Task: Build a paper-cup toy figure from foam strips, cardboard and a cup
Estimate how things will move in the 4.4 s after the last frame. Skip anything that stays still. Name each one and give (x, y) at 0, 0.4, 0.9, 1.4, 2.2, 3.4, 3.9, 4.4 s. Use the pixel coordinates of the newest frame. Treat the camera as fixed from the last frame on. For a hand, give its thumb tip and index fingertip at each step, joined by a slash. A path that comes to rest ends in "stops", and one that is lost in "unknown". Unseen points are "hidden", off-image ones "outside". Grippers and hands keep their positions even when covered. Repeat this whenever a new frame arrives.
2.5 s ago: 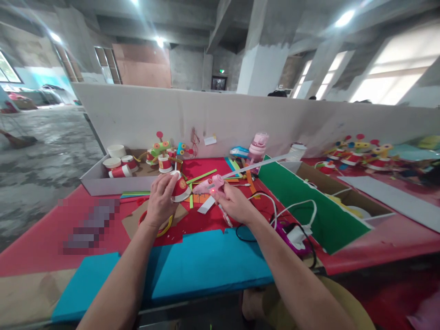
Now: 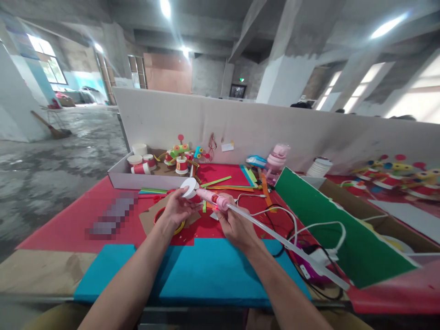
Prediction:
pink hot glue gun: (215, 199) (220, 196) (219, 196) (221, 194) (224, 189) (198, 213) stops
right hand: (215, 208)/(215, 197) (220, 207)/(220, 198) (220, 206)/(221, 199) (222, 204)/(222, 199) (225, 198)/(224, 193) (203, 221)/(202, 208) (204, 220)/(202, 206) (205, 220)/(205, 210)

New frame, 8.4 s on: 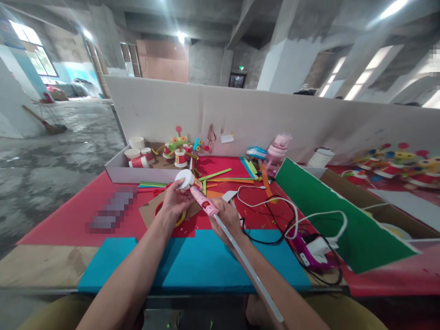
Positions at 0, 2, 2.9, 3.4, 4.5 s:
pink hot glue gun: (203, 202) (213, 186) (213, 187) (210, 188) (207, 190)
right hand: (211, 207)/(209, 203) (212, 194)/(211, 190) (212, 194)/(211, 193) (210, 197)/(209, 191) (207, 199)/(207, 194)

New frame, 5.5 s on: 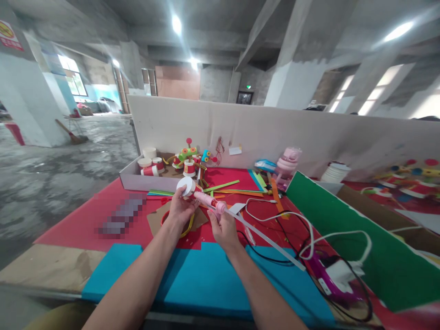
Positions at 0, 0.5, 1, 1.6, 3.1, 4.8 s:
red and white paper cup: (188, 189) (188, 189) (187, 189) (188, 187) (205, 193) (207, 195)
pink hot glue gun: (210, 202) (208, 203) (207, 205) (253, 167) (277, 130) (241, 201)
left hand: (187, 187)/(190, 186) (188, 187)/(190, 186) (186, 187)/(190, 186) (186, 187)/(188, 183) (208, 206)/(212, 183) (211, 207)/(212, 185)
right hand: (210, 211)/(211, 206) (208, 212)/(209, 206) (208, 213)/(208, 207) (249, 173)/(252, 168) (268, 135)/(271, 138) unknown

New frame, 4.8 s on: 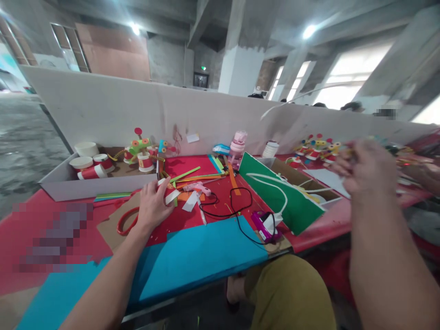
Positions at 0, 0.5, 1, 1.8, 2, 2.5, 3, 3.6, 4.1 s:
red and white paper cup: (166, 189) (170, 190) (171, 190) (164, 185) (167, 186) (172, 189) (169, 189) (171, 191) (178, 199)
left hand: (171, 200)/(169, 178) (176, 202)/(175, 181) (177, 203)/(177, 181) (174, 196)/(171, 173) (175, 196)/(172, 174) (178, 202)/(178, 180) (175, 202)/(175, 178) (174, 192)/(160, 173) (179, 200)/(173, 176)

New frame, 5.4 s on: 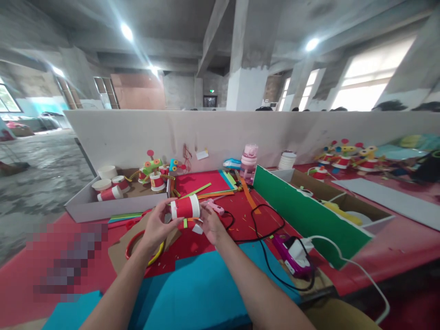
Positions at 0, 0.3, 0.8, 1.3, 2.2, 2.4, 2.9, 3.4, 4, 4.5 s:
red and white paper cup: (185, 208) (184, 208) (186, 226) (189, 233) stops
pink hot glue gun: (214, 207) (214, 207) (214, 207) (214, 207) (214, 207) (211, 205) (219, 196) (221, 197) (225, 204) (225, 204)
white paper strip: (198, 228) (198, 228) (201, 225) (204, 222) (208, 218) (208, 218) (208, 218) (208, 218) (197, 225) (187, 226)
left hand: (183, 216)/(177, 200) (181, 216)/(178, 196) (185, 226)/(182, 211) (188, 235)/(190, 219) (193, 234)/(199, 218) (195, 234)/(198, 213) (182, 220)/(183, 203) (179, 220)/(184, 208) (187, 229)/(191, 212) (192, 237)/(196, 217)
right hand: (199, 207)/(199, 206) (200, 204)/(198, 207) (201, 206)/(198, 227) (205, 214)/(203, 221) (218, 219)/(220, 215) (217, 209)/(223, 206) (229, 202)/(233, 202) (229, 201)/(232, 199) (208, 218)/(202, 217) (215, 198)/(214, 190)

